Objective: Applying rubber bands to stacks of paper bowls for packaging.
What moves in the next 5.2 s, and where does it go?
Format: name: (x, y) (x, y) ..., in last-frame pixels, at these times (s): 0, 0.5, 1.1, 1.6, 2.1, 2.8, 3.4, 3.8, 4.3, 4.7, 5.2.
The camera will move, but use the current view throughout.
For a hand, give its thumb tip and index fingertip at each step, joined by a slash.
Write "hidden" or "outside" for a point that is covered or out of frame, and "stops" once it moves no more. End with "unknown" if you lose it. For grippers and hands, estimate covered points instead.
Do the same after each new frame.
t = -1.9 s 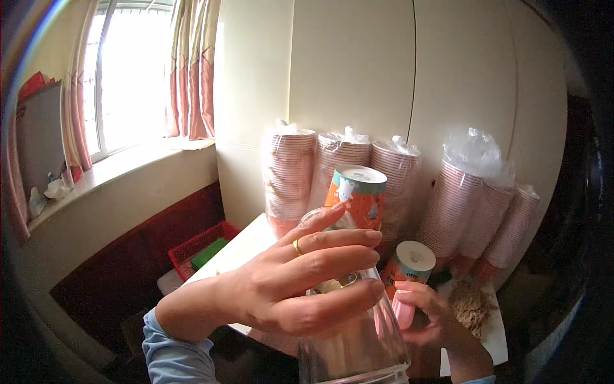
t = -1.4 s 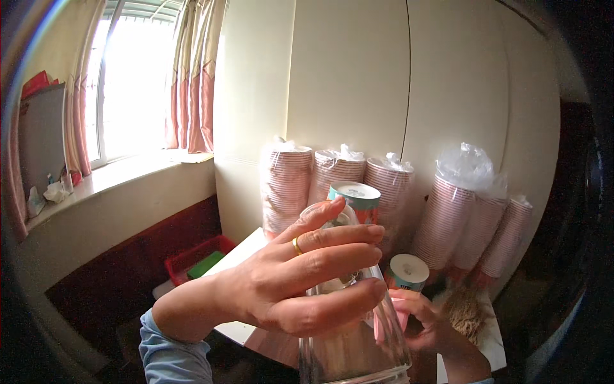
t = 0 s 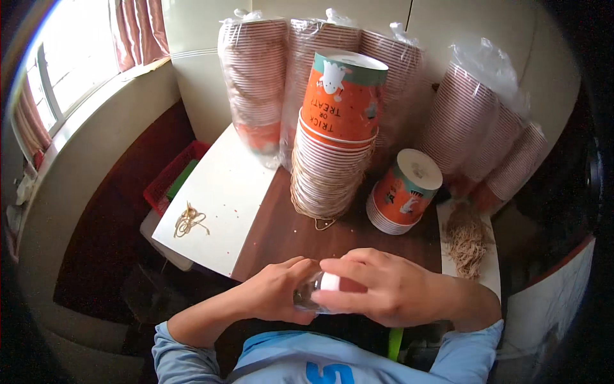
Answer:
clear glass tea bottle: (309, 293) (258, 191) (223, 161) (232, 159) stops
pink bottle lid: (340, 285) (267, 169) (217, 137) (225, 136) stops
orange Halloween paper bucket: (407, 187) (407, 187) (407, 187) (407, 184) (413, 179) (392, 218) (362, 275) (361, 290) (356, 293) (355, 284) (352, 265)
left hand: (311, 312)/(321, 266) (274, 202)/(251, 180) (236, 160)/(219, 153) (277, 198)/(263, 184) (380, 215)/(356, 207) (359, 218)/(358, 195) (332, 247)/(344, 228) (336, 249)/(350, 236) (343, 247)/(342, 244) (339, 251)/(338, 233) (328, 225)/(320, 222)
right hand: (353, 308)/(324, 290) (341, 239)/(347, 228) (415, 207)/(420, 201) (417, 190)/(423, 184) (429, 177)/(435, 172) (437, 237)/(430, 233) (400, 246)/(393, 238) (400, 251)/(391, 246) (392, 255)/(382, 250) (389, 248)/(380, 244) (476, 337)/(473, 338)

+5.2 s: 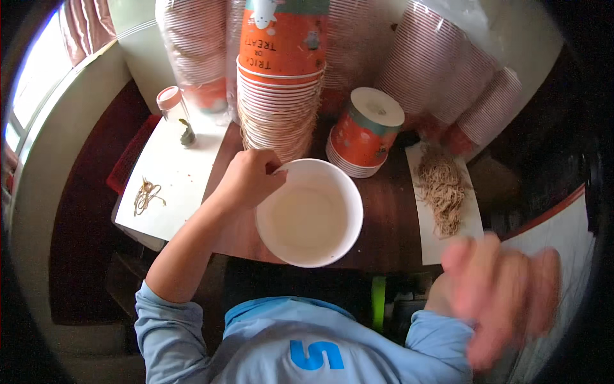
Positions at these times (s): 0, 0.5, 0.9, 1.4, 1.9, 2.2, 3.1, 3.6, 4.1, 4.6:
orange Halloween paper bucket: (309, 213) (312, 206) (312, 198) stops
piece of tan twine: hidden hidden hidden hidden (473, 164) (488, 152) (396, 208) (344, 246) (337, 243) (326, 236)
left hand: (281, 173)/(272, 170) (272, 175)/(264, 171) (268, 151)/(258, 148) (231, 194)/(229, 177) (233, 205)/(235, 191) (260, 205)/(266, 194) (357, 243)/(359, 245) (335, 251)/(337, 250) (331, 246)/(336, 249) (312, 252)/(318, 233)
right hand: (474, 305)/(469, 306) (500, 364)/(499, 364) (438, 181)/(435, 184) (432, 203)/(433, 200) (488, 141)/(483, 144) (510, 124)/(498, 128) (420, 198)/(416, 195) (348, 255)/(345, 240) (346, 253)/(345, 243) (333, 240)/(333, 234)

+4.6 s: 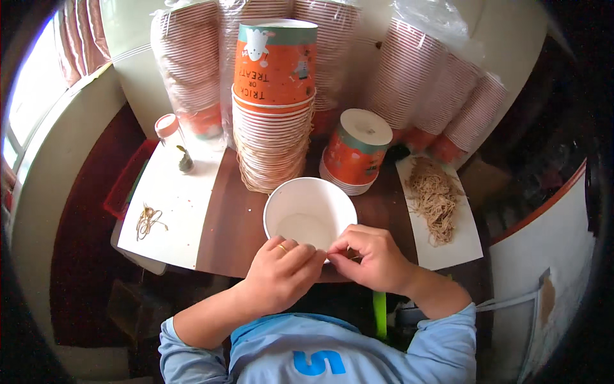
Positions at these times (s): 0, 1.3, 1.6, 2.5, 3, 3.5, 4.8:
orange Halloween paper bucket: (310, 216) (311, 227) (320, 219) (330, 218) (327, 210) (325, 209) (282, 205)
piece of tan twine: (327, 253) (287, 193) (282, 196) (291, 249) (298, 254) (309, 250) (294, 253)
left hand: (315, 269)/(320, 252) (275, 193)/(284, 190) (279, 197)/(283, 197) (281, 256)/(284, 258) (290, 271)/(292, 260) (303, 270)/(308, 249) (293, 258)/(293, 259)
right hand: (334, 257)/(333, 251) (290, 192)/(291, 192) (287, 197)/(288, 197) (290, 292)/(286, 289) (297, 266)/(296, 262) (305, 268)/(304, 264) (301, 252)/(292, 250)

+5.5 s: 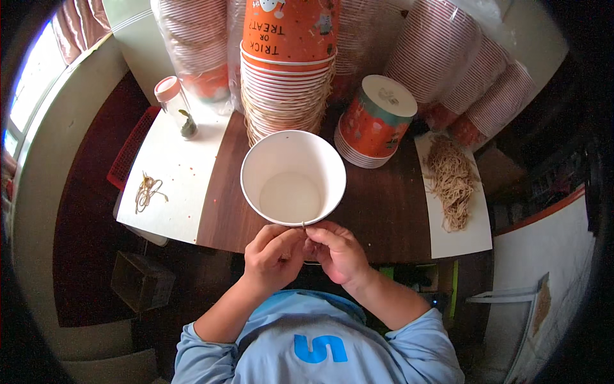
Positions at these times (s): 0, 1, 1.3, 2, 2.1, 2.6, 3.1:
orange Halloween paper bucket: (293, 179) (291, 178) (288, 178) (291, 182) (287, 183) (312, 192) (334, 178)
piece of tan twine: (304, 228) (299, 229) (303, 230) (303, 249) (304, 256) (303, 250) (302, 200)
left hand: (300, 239)/(300, 231) (287, 234)/(288, 234) (289, 235)/(292, 234) (297, 275)/(299, 271) (299, 286)/(303, 282) (246, 280)/(251, 276) (294, 210)/(296, 214)
right hand: (313, 229)/(305, 228) (307, 227)/(300, 224) (312, 224)/(311, 222) (309, 243)/(302, 236) (311, 236)/(307, 231) (364, 223)/(362, 217) (305, 230)/(291, 192)

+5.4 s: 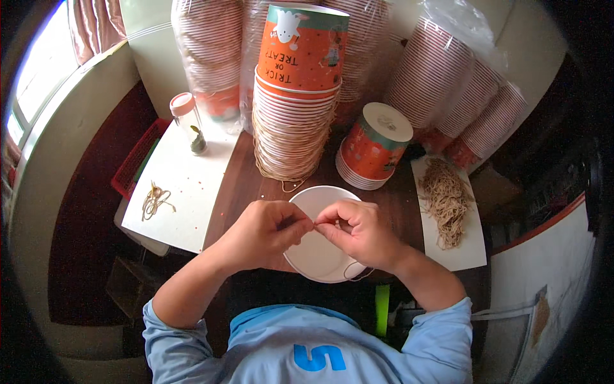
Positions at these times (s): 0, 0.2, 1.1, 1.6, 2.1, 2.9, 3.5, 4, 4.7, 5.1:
orange Halloween paper bucket: (324, 240) (326, 236) (325, 239) (328, 239) (333, 212) (328, 199) (326, 207) (325, 213) (292, 200) (287, 201)
piece of tan twine: (353, 271) (363, 271) (362, 270) (362, 271) (291, 244) (307, 247) (303, 246) (297, 253) (292, 246) (287, 246)
left hand: (307, 230)/(305, 229) (284, 204)/(284, 198) (277, 211)/(284, 205) (281, 213)/(286, 208) (276, 249)/(280, 249) (302, 246)/(303, 236) (294, 249)/(296, 247) (289, 258)/(288, 254) stops
right hand: (321, 230)/(319, 223) (319, 216)/(320, 212) (300, 208)/(303, 208) (294, 212)/(296, 210) (324, 261)/(315, 242) (293, 245)/(278, 239) (318, 245)/(319, 238) (311, 269)/(318, 264) (302, 255)/(301, 247) (300, 249)/(287, 247)

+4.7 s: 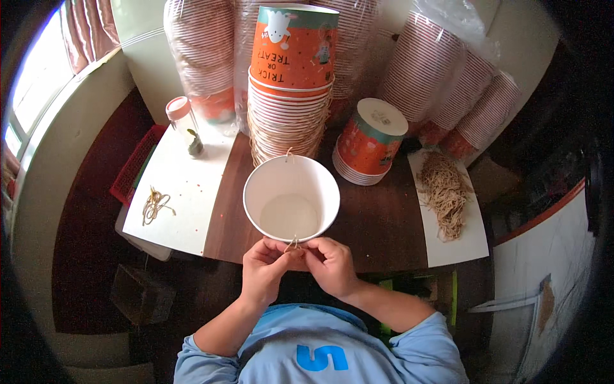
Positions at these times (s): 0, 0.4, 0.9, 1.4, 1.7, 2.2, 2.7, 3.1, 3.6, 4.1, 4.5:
right hand: (303, 253)/(301, 244) (301, 246)/(288, 245) (304, 244)/(293, 243) (304, 245)/(294, 247) (302, 248)/(291, 246) (302, 249)/(290, 246) (299, 251)/(289, 250) (301, 248)/(292, 248) (296, 246)/(285, 244) (297, 246)/(290, 244) (298, 250)/(295, 245)

